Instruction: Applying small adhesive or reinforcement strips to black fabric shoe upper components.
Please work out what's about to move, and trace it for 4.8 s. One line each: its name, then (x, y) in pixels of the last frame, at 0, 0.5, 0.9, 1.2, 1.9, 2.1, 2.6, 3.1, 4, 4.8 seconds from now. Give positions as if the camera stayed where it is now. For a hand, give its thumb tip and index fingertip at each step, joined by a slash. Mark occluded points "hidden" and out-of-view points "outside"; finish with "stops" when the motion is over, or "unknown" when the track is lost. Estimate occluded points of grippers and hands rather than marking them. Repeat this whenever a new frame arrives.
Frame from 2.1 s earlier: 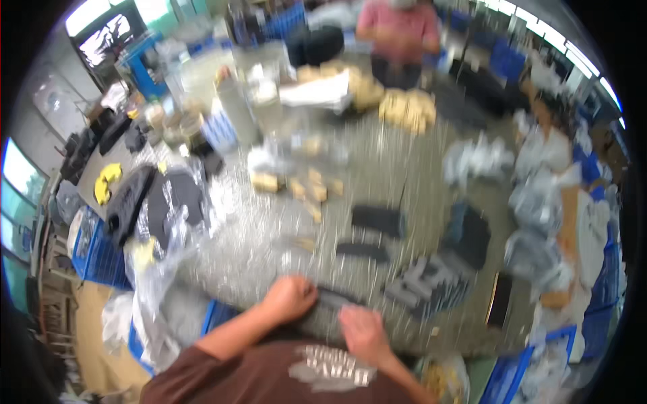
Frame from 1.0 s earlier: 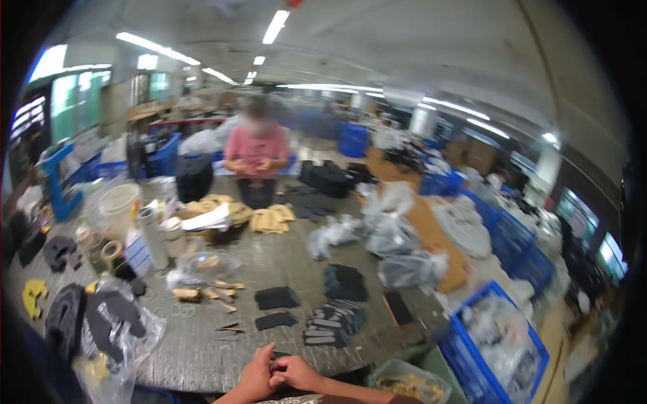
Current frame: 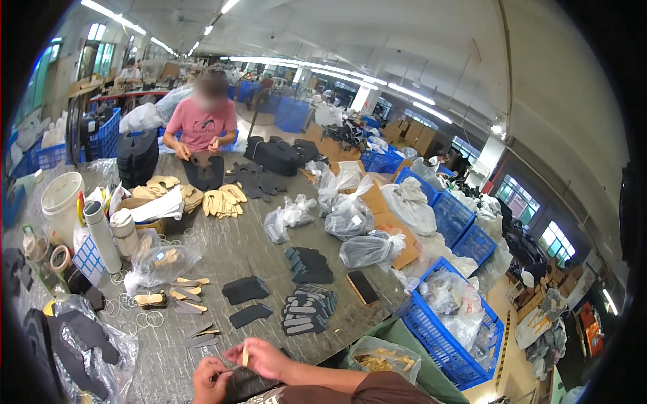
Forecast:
stack of black fabric pieces: (246, 290) (246, 290) (246, 290) (246, 290) (246, 290) (246, 290) (246, 290) (246, 290) (252, 289) (243, 324)
black fabric piece: (251, 353) (244, 354) (247, 357) (252, 355) (257, 355) (259, 368) (263, 366) (262, 367) (302, 321) (301, 323)
grey adhesive strip: (233, 368) (205, 354) (195, 358) (181, 354) (215, 358) (232, 354) (261, 367) (260, 367) (299, 320) (299, 322)
black fabric piece: (250, 316) (250, 316) (250, 316) (250, 316) (250, 316) (250, 316) (250, 316) (250, 316) (256, 312) (234, 357)
left hand: (227, 376)/(226, 375) (192, 365)/(185, 357) (180, 363)/(178, 362) (171, 366)/(172, 368) (198, 364)/(193, 363) (216, 365)/(213, 365) (246, 375)/(245, 376) (245, 377)/(243, 378) (262, 296)/(250, 276) (287, 346)/(266, 317)
right hand: (241, 347)/(242, 349) (251, 366)/(240, 356) (254, 366)/(250, 363) (257, 372)/(252, 366) (278, 372)/(269, 362) (284, 373)/(276, 367) (287, 376)/(281, 370) (286, 375)/(284, 372) (310, 329)/(309, 323) (295, 336)/(293, 329)

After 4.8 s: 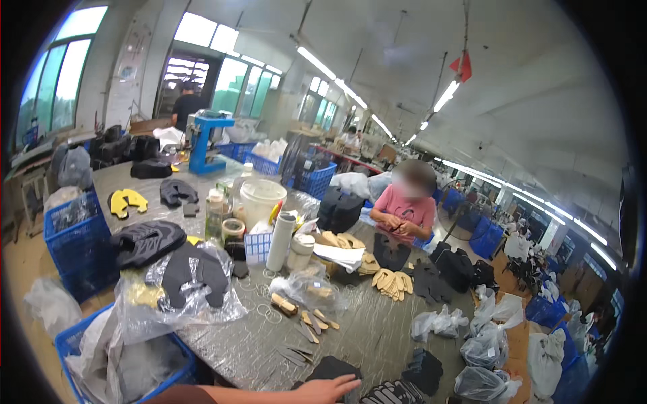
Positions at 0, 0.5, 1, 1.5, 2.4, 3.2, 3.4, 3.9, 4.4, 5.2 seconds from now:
black fabric piece: (300, 386) (307, 393) (307, 393) (307, 393) (309, 399) (313, 396) (324, 402) (376, 390) stops
grey adhesive strip: hidden hidden hidden outside (308, 397) (310, 396) (320, 403) (374, 397) stops
grey adhesive strip: hidden hidden hidden hidden hidden hidden hidden (339, 400) (338, 403) (322, 387)
left hand: outside/(356, 381) outside/(341, 386) outside/(338, 396) (314, 403)/(321, 403) (284, 393)/(281, 393) (288, 393)/(284, 390) (294, 398)/(293, 395) outside/(338, 394) outside/(337, 394) (294, 386)/(292, 388)

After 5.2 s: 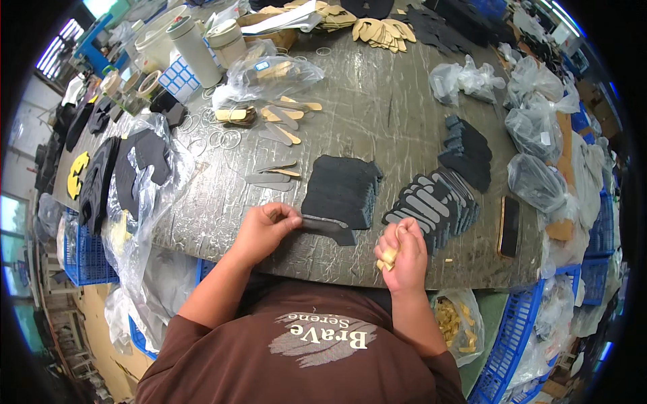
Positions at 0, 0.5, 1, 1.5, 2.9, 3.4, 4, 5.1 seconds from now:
black fabric piece: (330, 232) (321, 240) (322, 238) (320, 239) (406, 232) stops
grey adhesive strip: (321, 221) (313, 234) (316, 240) (318, 237) (403, 229) stops
black fabric piece: hidden hidden hidden hidden (304, 239) (304, 239) (304, 239) (322, 241)
grey adhesive strip: hidden hidden hidden hidden (332, 262) (333, 259) (329, 258) (318, 241)
left hand: (297, 222)/(296, 225) (293, 232)/(291, 228) (294, 240)/(293, 240) (295, 237)/(292, 233) (345, 293)/(345, 217) (333, 294)/(342, 213) (324, 268)/(345, 222) (295, 243)/(292, 244)
right hand: (395, 230)/(397, 236) (344, 265)/(340, 254) (343, 266)/(342, 259) (342, 264)/(344, 256) (332, 267)/(334, 267) (332, 270)/(334, 269) (332, 267)/(334, 270) (346, 261)/(340, 254)

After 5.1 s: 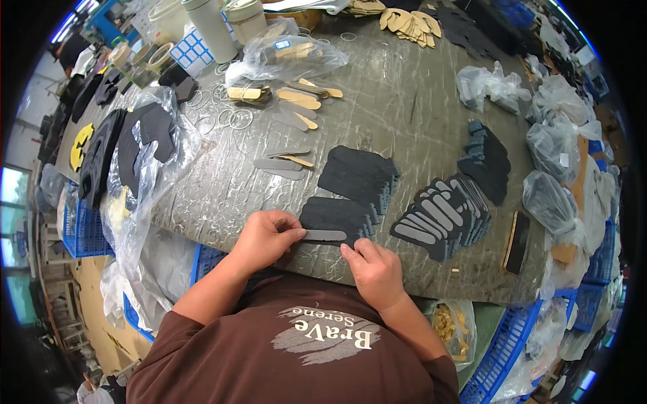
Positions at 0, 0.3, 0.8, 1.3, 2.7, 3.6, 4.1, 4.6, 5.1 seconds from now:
black fabric piece: (329, 236) (324, 237) (349, 245) (418, 230) (418, 230) hidden hidden hidden hidden
grey adhesive strip: (325, 235) (323, 234) (347, 244) (417, 226) (417, 226) hidden hidden hidden hidden
black fabric piece: hidden hidden (337, 227) (337, 227) (329, 231) (410, 235) (409, 243) stops
grey adhesive strip: hidden hidden hidden (355, 264) (326, 228) (410, 233) (409, 241) stops
grey adhesive strip: hidden hidden hidden hidden hidden hidden (347, 256) (343, 267) (322, 216)
left hand: (300, 234)/(297, 235) (301, 232)/(296, 234) (316, 246)/(310, 240) (358, 306)/(366, 219) (300, 225)/(297, 227) (321, 236)/(330, 214) (332, 261)/(357, 227) (338, 266)/(360, 233) (299, 217)/(297, 215)
right hand: (351, 258)/(346, 251) (349, 259)/(346, 252) (381, 255)/(382, 242) (346, 264)/(346, 260) (353, 257)/(349, 248) (423, 249)/(424, 240) (351, 256)/(352, 254) (357, 258)/(355, 259) (391, 240)/(394, 237)

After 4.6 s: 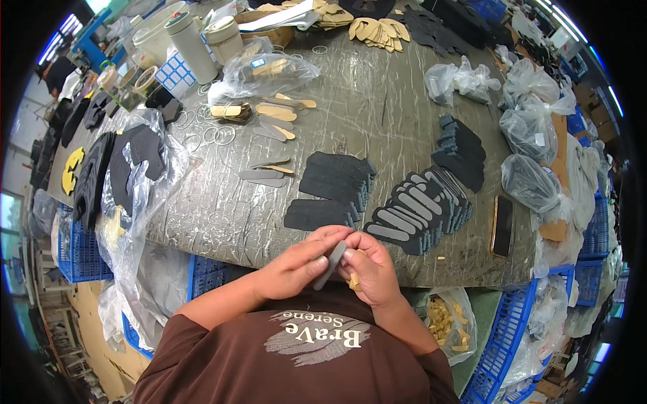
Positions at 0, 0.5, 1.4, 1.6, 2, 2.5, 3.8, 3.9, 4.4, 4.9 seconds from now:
black fabric piece: (311, 221) (311, 221) (315, 226) (321, 227) (388, 236) (391, 242) (391, 242) (391, 242) (391, 242) hidden
grey adhesive strip: (330, 265) (306, 220) (312, 225) (320, 227) (389, 234) (389, 240) (389, 240) (389, 240) (389, 240) hidden
black fabric piece: hidden hidden hidden (319, 212) (336, 229) (316, 219) (322, 228) (322, 228) (324, 227) (403, 252)
grey adhesive strip: hidden hidden hidden hidden hidden (333, 257) (320, 225) (320, 226) (323, 225) (397, 246)
left hand: (325, 265)/(342, 230) (285, 222)/(282, 221) (290, 221)/(285, 220) (292, 220)/(288, 219) (307, 238)/(324, 210) (326, 262)/(341, 221) (298, 217)/(296, 218) (299, 217)/(295, 217) (298, 216)/(294, 215) (381, 252)/(408, 230)
right hand: (342, 254)/(340, 256) (374, 235)/(376, 232) (339, 252)/(337, 244) (342, 248)/(340, 235) (399, 250)/(399, 242) (335, 254)/(336, 255) (341, 258)/(339, 250) (341, 259)/(339, 251) (344, 255)/(343, 244) (435, 267)/(436, 259)

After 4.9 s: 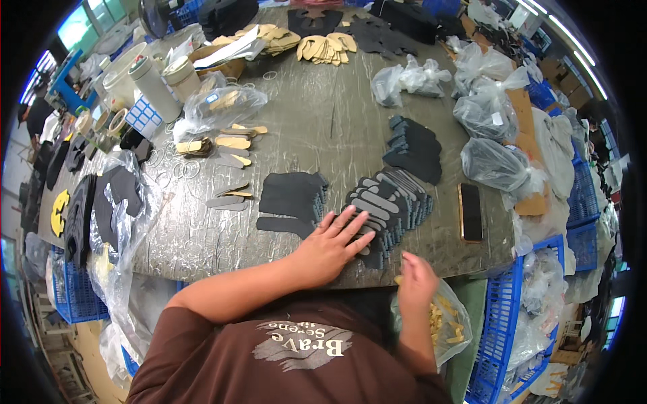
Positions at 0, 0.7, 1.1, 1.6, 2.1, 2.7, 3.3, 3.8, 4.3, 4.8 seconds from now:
bunch of grey and tan adhesive strips: (231, 197) (231, 197) (231, 197) (231, 197) (245, 199) (253, 198) (256, 210) (270, 214) (280, 205) (257, 212)
black fabric piece: (368, 255) (375, 244) (363, 223) (378, 226) hidden hidden hidden hidden hidden hidden
grey adhesive strip: (362, 249) (372, 241) (363, 221) (379, 224) hidden hidden hidden hidden hidden hidden
left hand: (348, 258)/(370, 233) (385, 197)/(391, 187) (362, 174)/(370, 168) (274, 217)/(270, 188) (243, 220)/(244, 204) (240, 220)/(243, 207) (240, 229)/(253, 216) (268, 224)/(270, 217) (270, 235)/(276, 213) (249, 189)/(262, 179)
right hand: (405, 265)/(406, 257) (412, 275)/(432, 256) (375, 235)/(392, 204) (395, 227)/(412, 202) (255, 197)/(249, 191) (270, 187)/(270, 186) (269, 218)/(264, 212) (284, 220)/(281, 221) (279, 220)/(276, 214) (265, 225)/(259, 221)

